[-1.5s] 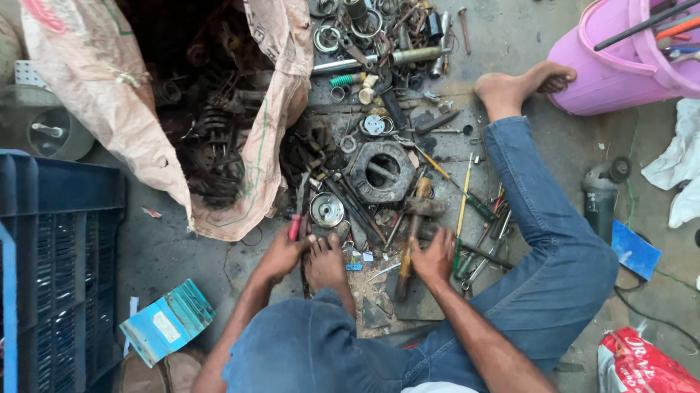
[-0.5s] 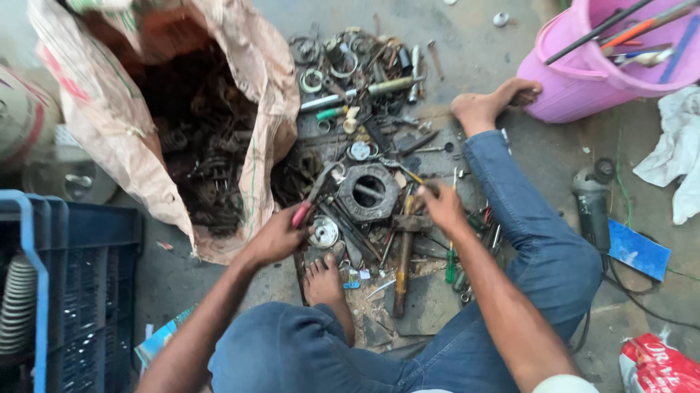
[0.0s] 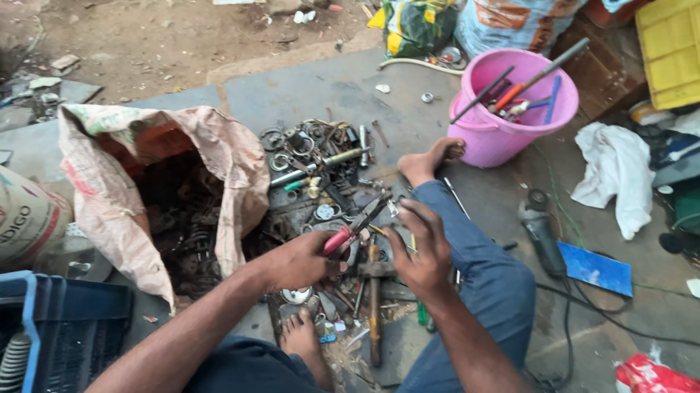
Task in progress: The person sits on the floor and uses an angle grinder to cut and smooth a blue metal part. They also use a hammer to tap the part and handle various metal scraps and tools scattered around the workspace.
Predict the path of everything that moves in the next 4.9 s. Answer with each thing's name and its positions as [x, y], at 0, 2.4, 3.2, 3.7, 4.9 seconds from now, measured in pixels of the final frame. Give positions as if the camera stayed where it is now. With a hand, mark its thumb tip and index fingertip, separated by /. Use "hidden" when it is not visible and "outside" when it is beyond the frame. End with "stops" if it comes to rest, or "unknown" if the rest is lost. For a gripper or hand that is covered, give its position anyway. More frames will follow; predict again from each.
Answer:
red-handled pliers: [354, 227] [428, 273] [373, 199] [348, 154] [298, 238]
small shiny metal scrap: [394, 206] outside hidden hidden hidden
left hand: [346, 268]/[347, 256] [344, 301]/[337, 303] [325, 253]/[314, 264] [321, 228]/[323, 232] [301, 292]/[304, 290]
right hand: [389, 229]/[402, 211] outside [464, 220]/[456, 219] [414, 256]/[408, 254] [423, 255]/[428, 248]

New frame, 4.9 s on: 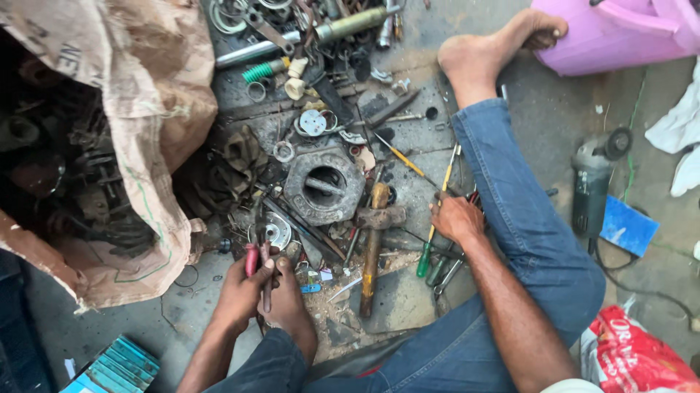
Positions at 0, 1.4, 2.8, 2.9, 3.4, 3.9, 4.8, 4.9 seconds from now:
red-handled pliers: [258, 242] [217, 254] [218, 314] stops
blue ribbed metal motor housing: [115, 371] [115, 371] [115, 358] [118, 355] [115, 345] [103, 335] [311, 212] [320, 212]
left hand: [271, 264]/[276, 256] [233, 267]/[225, 258] outside outside outside/[50, 366] outside/[10, 368] [320, 236]/[284, 215] [326, 225]/[287, 203]
right hand: [432, 209]/[438, 197] [421, 201]/[425, 188] [364, 229]/[367, 213] [363, 240]/[365, 223] [377, 239]/[378, 223] [381, 238]/[384, 221] [350, 271]/[353, 196] [348, 273]/[354, 195]

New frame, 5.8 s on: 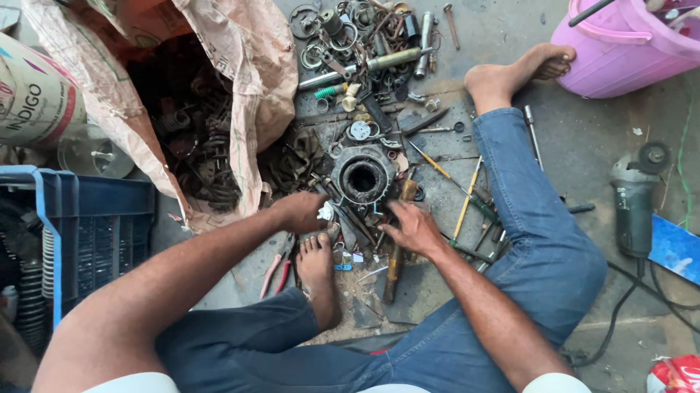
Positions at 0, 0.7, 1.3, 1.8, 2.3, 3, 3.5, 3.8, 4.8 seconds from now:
blue ribbed metal motor housing: [363, 180] [371, 186] [375, 181] [369, 188] [380, 207] [381, 203] [372, 200] [387, 202] [379, 178]
left hand: [330, 225]/[327, 196] [335, 216]/[330, 215] [355, 188]/[343, 190] [346, 215]/[333, 210] [365, 253]/[357, 237] [375, 211]/[367, 193] [377, 204]/[379, 190] [383, 198]/[373, 193] [376, 205]/[342, 155]
right hand: [382, 228]/[390, 202] [385, 227]/[393, 219] [398, 193]/[409, 203] [388, 218]/[396, 216] [420, 232]/[412, 228] [422, 232]/[419, 222] [411, 227]/[412, 225] [425, 230]/[422, 221] [418, 211]/[414, 195]

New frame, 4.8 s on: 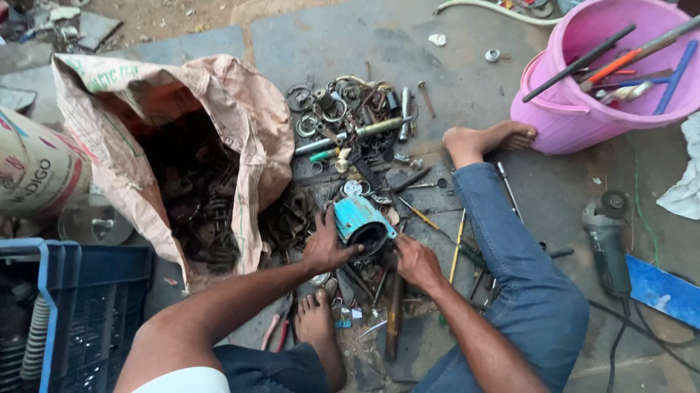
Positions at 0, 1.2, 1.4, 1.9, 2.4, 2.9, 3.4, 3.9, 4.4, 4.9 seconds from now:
blue ribbed metal motor housing: [362, 224] [366, 231] [376, 231] [350, 227] [359, 222] [360, 225] [361, 220] [359, 219] stops
left hand: [361, 250]/[327, 204] [362, 268]/[341, 210] [372, 269]/[361, 219] [343, 259]/[329, 202] [351, 257]/[337, 203] [372, 233]/[365, 188] [354, 229]/[351, 195] [341, 249]/[335, 197] [343, 247]/[337, 192] [342, 228]/[331, 198]
right hand: [400, 254]/[395, 238] [397, 261]/[401, 252] [392, 258]/[395, 247] [382, 258]/[385, 248] [390, 260]/[394, 249] [393, 269]/[396, 264] [395, 272]/[397, 267] [393, 263]/[399, 260] [388, 254]/[396, 242] [388, 257]/[395, 244]

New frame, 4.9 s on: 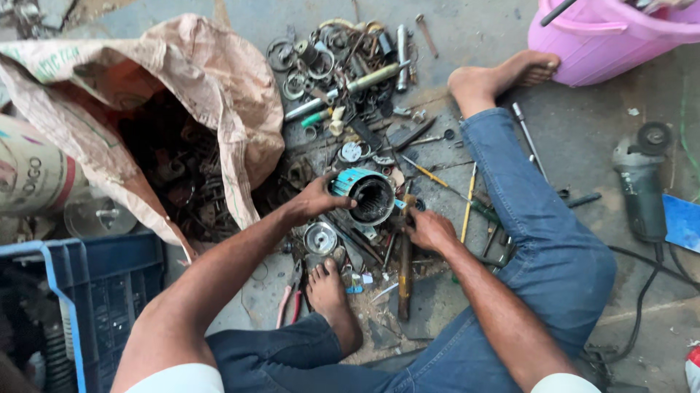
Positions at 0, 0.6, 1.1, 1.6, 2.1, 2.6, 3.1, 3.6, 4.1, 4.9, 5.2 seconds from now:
left hand: [354, 206]/[339, 175] [342, 203]/[338, 165] [343, 204]/[334, 169] [345, 207]/[338, 169] [346, 206]/[337, 169] [346, 207]/[337, 171] [347, 207]/[338, 170] [349, 206]/[338, 169] [349, 208]/[338, 170] [353, 198]/[333, 183] [352, 197]/[341, 202]

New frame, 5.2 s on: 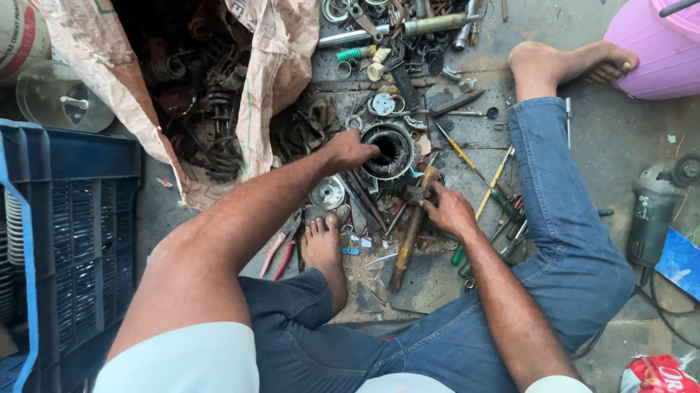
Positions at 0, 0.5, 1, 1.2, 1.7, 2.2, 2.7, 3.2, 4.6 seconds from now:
blue ribbed metal motor housing: [387, 151] [391, 156] [396, 165] [397, 168] [395, 169] [398, 172] [397, 172] [398, 169] [395, 148]
left hand: [376, 150]/[360, 153] [382, 153]/[361, 149] [383, 173]/[386, 113] [385, 181]/[402, 121] [383, 194]/[408, 137] [377, 208]/[404, 133] [376, 208]/[405, 133] [384, 192]/[401, 123] [381, 188]/[370, 115]

